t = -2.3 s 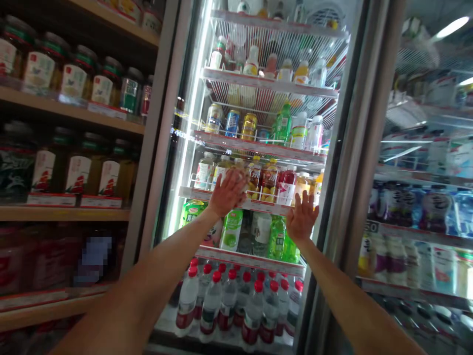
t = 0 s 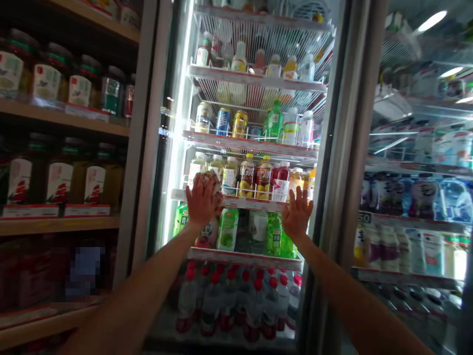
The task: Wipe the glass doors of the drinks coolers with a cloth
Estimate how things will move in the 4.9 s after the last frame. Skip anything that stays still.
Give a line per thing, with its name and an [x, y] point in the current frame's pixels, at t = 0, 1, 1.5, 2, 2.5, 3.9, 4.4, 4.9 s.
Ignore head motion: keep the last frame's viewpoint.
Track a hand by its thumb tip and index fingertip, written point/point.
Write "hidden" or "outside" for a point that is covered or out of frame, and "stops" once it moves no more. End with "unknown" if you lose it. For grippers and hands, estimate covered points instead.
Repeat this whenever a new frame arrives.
small patterned beige cloth: [209, 190] [289, 196] [305, 220] [277, 231] [253, 237] [261, 180] [251, 196] [258, 203]
left hand: [222, 195]/[218, 180] [291, 204]/[298, 187] [307, 235]/[320, 229] [276, 246]/[289, 235] [249, 247]/[261, 242] [219, 212]/[207, 189] unknown
right hand: [285, 205]/[291, 190] [317, 218]/[323, 201] [334, 222]/[344, 204] [321, 227]/[327, 209] [302, 229]/[304, 212] [258, 196]/[254, 183] [252, 210]/[243, 199] [259, 215]/[252, 203]

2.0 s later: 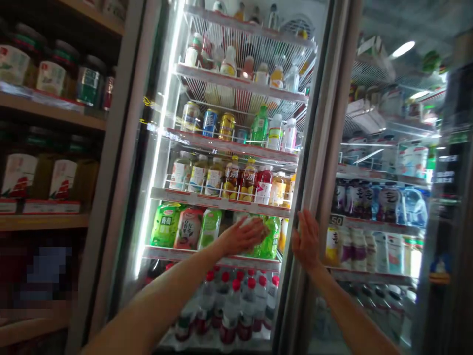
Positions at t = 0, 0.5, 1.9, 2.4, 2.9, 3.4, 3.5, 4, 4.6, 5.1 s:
small patterned beige cloth: [255, 233] [231, 239] [242, 183] [231, 198] [237, 206] [236, 216] [245, 216] [238, 221] [263, 225] [262, 229]
left hand: [253, 248]/[266, 237] [227, 249]/[239, 244] [199, 213]/[187, 190] unknown
right hand: [295, 229]/[300, 212] [278, 231]/[280, 215] [238, 198]/[235, 186] [232, 212]/[223, 201] [238, 217]/[232, 205] [235, 229]/[230, 215] [245, 230]/[239, 217] [238, 235]/[232, 222] [259, 237]/[256, 222] [258, 242]/[253, 227]

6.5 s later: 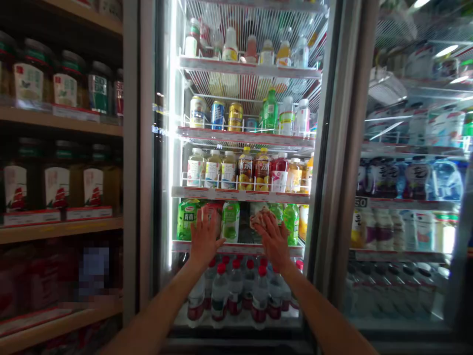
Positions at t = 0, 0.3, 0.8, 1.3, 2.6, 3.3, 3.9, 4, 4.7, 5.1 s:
small patterned beige cloth: [261, 222] [287, 217] [275, 219] [248, 222] [215, 212] [176, 207] [202, 223] [208, 238] [252, 221] [276, 227]
left hand: [222, 235]/[216, 210] [222, 236]/[216, 212] [221, 237]/[216, 213] [213, 238]/[211, 217] [176, 244]/[175, 224] [143, 261]/[146, 239] [159, 263]/[160, 240] [169, 259]/[170, 236] [220, 250]/[225, 228] [236, 255]/[242, 234]
right hand: [266, 233]/[257, 223] [284, 230]/[280, 217] [277, 231]/[270, 220] [249, 234]/[240, 225] [214, 226]/[204, 218] [174, 221]/[162, 215] [204, 237]/[189, 231] [214, 245]/[199, 242] [257, 235]/[247, 227] [277, 242]/[269, 232]

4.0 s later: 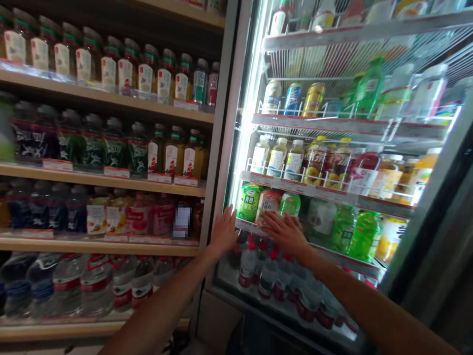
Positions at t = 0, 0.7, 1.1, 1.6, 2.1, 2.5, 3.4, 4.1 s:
small patterned beige cloth: [269, 222] [320, 218] [349, 232] [385, 258] [353, 267] [320, 254] [286, 231] [272, 241]
left hand: [234, 230]/[236, 211] [280, 236]/[286, 217] [295, 246]/[304, 227] [301, 252]/[308, 233] [294, 259]/[301, 241] [273, 256]/[279, 237] [252, 257]/[255, 237] [238, 257]/[240, 236]
right hand: [274, 229]/[261, 223] [323, 234]/[312, 222] [348, 249]/[339, 235] [383, 270]/[370, 248] [354, 275]/[339, 259] [321, 264]/[308, 250] [286, 241]/[275, 232] [270, 246]/[259, 238]

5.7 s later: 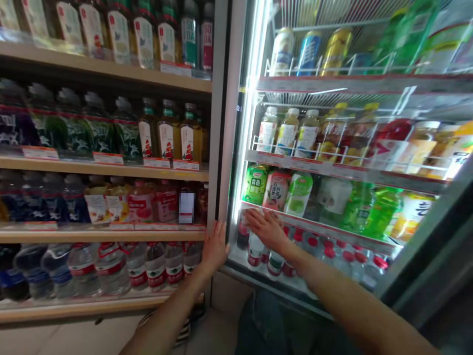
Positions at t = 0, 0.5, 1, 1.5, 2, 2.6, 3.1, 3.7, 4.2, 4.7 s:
small patterned beige cloth: [259, 221] [297, 235] [342, 224] [396, 223] [435, 230] [382, 248] [341, 225] [312, 226] [310, 200] [303, 192]
left hand: [224, 243]/[225, 223] [257, 236]/[261, 216] [295, 238]/[302, 218] [326, 243]/[337, 224] [342, 251]/[353, 231] [316, 241]/[327, 224] [295, 236]/[302, 218] [276, 233]/[281, 214] [295, 224]/[294, 207] unknown
right hand: [254, 228]/[245, 222] [295, 240]/[283, 234] [341, 237]/[330, 227] [387, 239]/[379, 221] [417, 248]/[431, 228] [382, 255]/[370, 235] [340, 238]/[329, 225] [312, 232]/[301, 221] [315, 210]/[303, 199] [379, 197]/[395, 171]

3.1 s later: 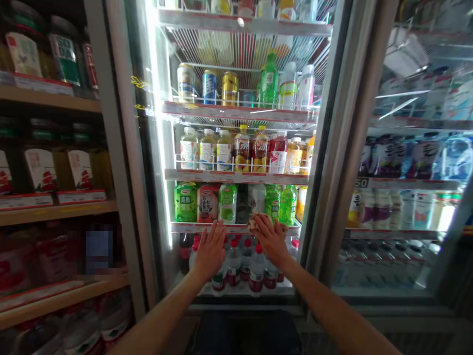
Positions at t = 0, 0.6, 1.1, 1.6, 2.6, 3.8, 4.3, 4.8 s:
small patterned beige cloth: [257, 224] [236, 232] [226, 209] [218, 203] [204, 191] [234, 213] [203, 167] [202, 174]
left hand: [222, 246]/[227, 227] [205, 248]/[208, 228] [217, 235]/[216, 218] unknown
right hand: [258, 235]/[249, 227] [236, 237]/[226, 230] [230, 218]/[219, 209] [268, 196]/[270, 176] [274, 203]/[268, 187] stops

